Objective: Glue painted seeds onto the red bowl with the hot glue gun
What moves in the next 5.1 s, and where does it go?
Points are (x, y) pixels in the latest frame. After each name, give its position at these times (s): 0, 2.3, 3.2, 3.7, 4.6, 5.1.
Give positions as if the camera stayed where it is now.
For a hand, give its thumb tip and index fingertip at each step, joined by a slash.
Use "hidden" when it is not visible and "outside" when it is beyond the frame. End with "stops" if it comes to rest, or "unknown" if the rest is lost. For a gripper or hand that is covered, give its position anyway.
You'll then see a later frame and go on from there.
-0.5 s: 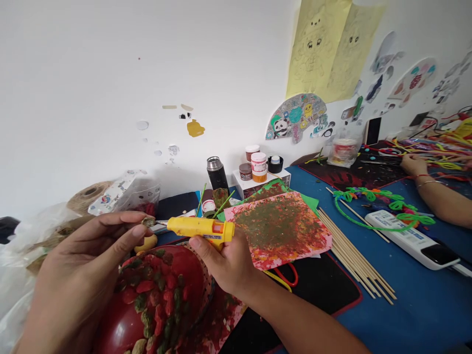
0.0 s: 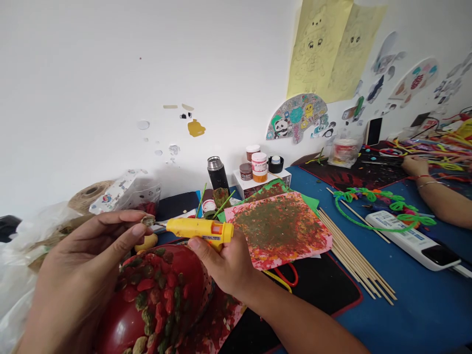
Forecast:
yellow hot glue gun: (199, 229) (199, 235) (195, 236) (194, 238) (192, 239) (196, 237)
red seed-covered bowl: (155, 300) (147, 310) (147, 310) (148, 310) (150, 310) (152, 304)
left hand: (151, 222)/(139, 214) (86, 308)/(82, 289) (96, 316)/(111, 286) (97, 311)/(115, 283) (87, 321)/(96, 279) (108, 322)/(109, 274)
right hand: (184, 240)/(179, 232) (182, 246)/(183, 264) (179, 249)/(184, 268) (178, 252)/(186, 270) (176, 252)/(188, 271) (179, 249)/(192, 267)

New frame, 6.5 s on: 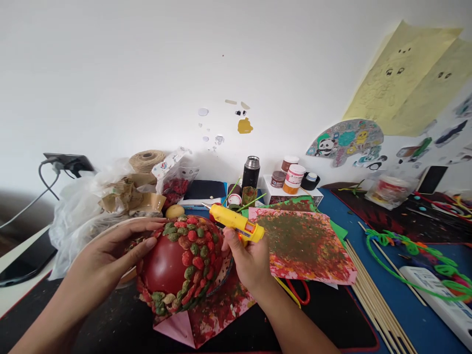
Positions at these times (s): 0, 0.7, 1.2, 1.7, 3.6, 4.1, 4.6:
yellow hot glue gun: (237, 221) (241, 223) (242, 223) (240, 223) (231, 230) (231, 230) (226, 232)
left hand: (155, 240)/(159, 228) (155, 242)/(163, 225) (124, 231)/(129, 227) unknown
right hand: (224, 226)/(225, 247) (228, 226)/(226, 240) (229, 227)/(227, 248) (226, 228)/(229, 250) (216, 235)/(218, 242) (216, 235)/(218, 242) (212, 238)/(215, 243)

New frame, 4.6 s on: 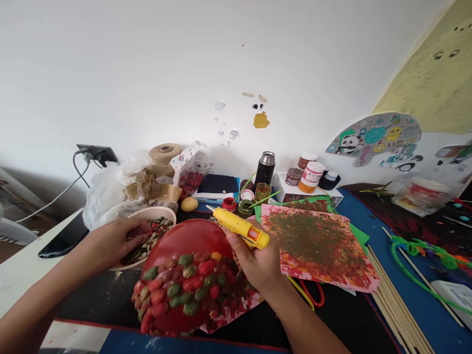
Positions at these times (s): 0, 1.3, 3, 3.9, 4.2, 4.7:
yellow hot glue gun: (241, 226) (241, 221) (254, 218) (247, 223) (247, 213) (243, 215)
red seed-covered bowl: (187, 277) (187, 277) (187, 277) (201, 261) (202, 251) (204, 241)
red painted seed shell: hidden hidden hidden (168, 223) (168, 222) (172, 260)
right hand: (227, 231)/(230, 237) (227, 228)/(230, 236) (239, 222)/(241, 230) (234, 229)/(239, 233) (236, 218)/(239, 225) (233, 220)/(238, 227)

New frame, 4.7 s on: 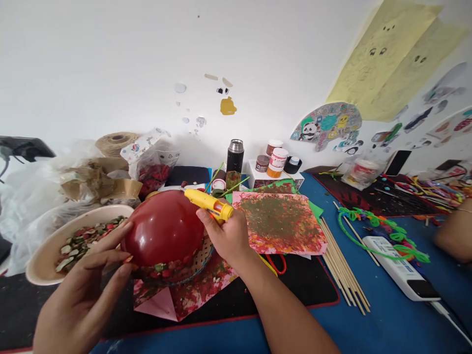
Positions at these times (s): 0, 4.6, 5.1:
red seed-covered bowl: (164, 234) (161, 251) hidden
left hand: (129, 266)/(128, 258) (120, 280)/(121, 224) unknown
right hand: (196, 208)/(205, 216) (200, 209)/(202, 215) (194, 211)/(195, 217)

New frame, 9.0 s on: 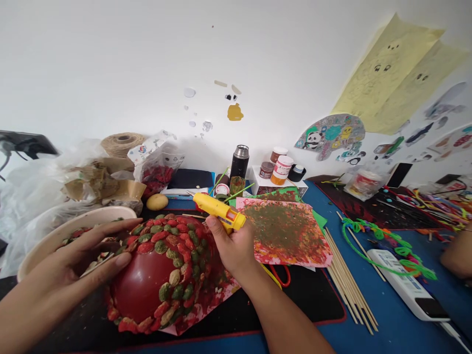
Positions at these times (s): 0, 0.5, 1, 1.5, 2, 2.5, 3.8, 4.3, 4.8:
yellow hot glue gun: (219, 209) (219, 210) (220, 212) (218, 215) (220, 213) (221, 210) (226, 214) (228, 204) (226, 203)
red seed-covered bowl: hidden hidden hidden (168, 260) (166, 254) (163, 255) hidden (163, 250) (163, 252)
right hand: (206, 216)/(210, 227) (205, 216)/(209, 228) (205, 218)/(210, 228) (202, 223)/(206, 228) (204, 220)/(207, 228) (207, 216)/(210, 225) (210, 218)/(213, 221) (218, 206)/(222, 224) (217, 207)/(218, 218)

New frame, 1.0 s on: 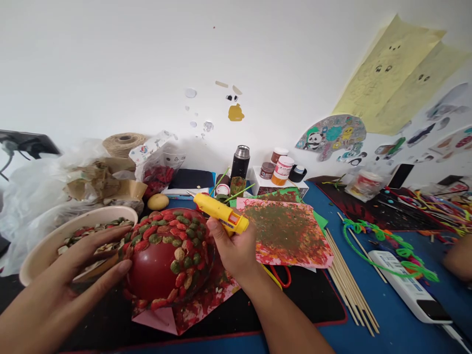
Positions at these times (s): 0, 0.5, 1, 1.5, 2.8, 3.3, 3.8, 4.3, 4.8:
yellow hot glue gun: (221, 212) (219, 215) (221, 213) (222, 210) (227, 214) (229, 205) (227, 203) stops
red seed-covered bowl: hidden (169, 259) (167, 254) (164, 255) hidden (165, 250) (164, 252) (172, 231) (169, 234)
right hand: (206, 218)/(211, 228) (203, 223)/(207, 228) (205, 220)/(208, 228) (208, 216)/(211, 225) (211, 218)/(214, 221) (219, 206)/(222, 225) (218, 207)/(219, 218) (214, 210)/(216, 220) (215, 211)/(218, 222)

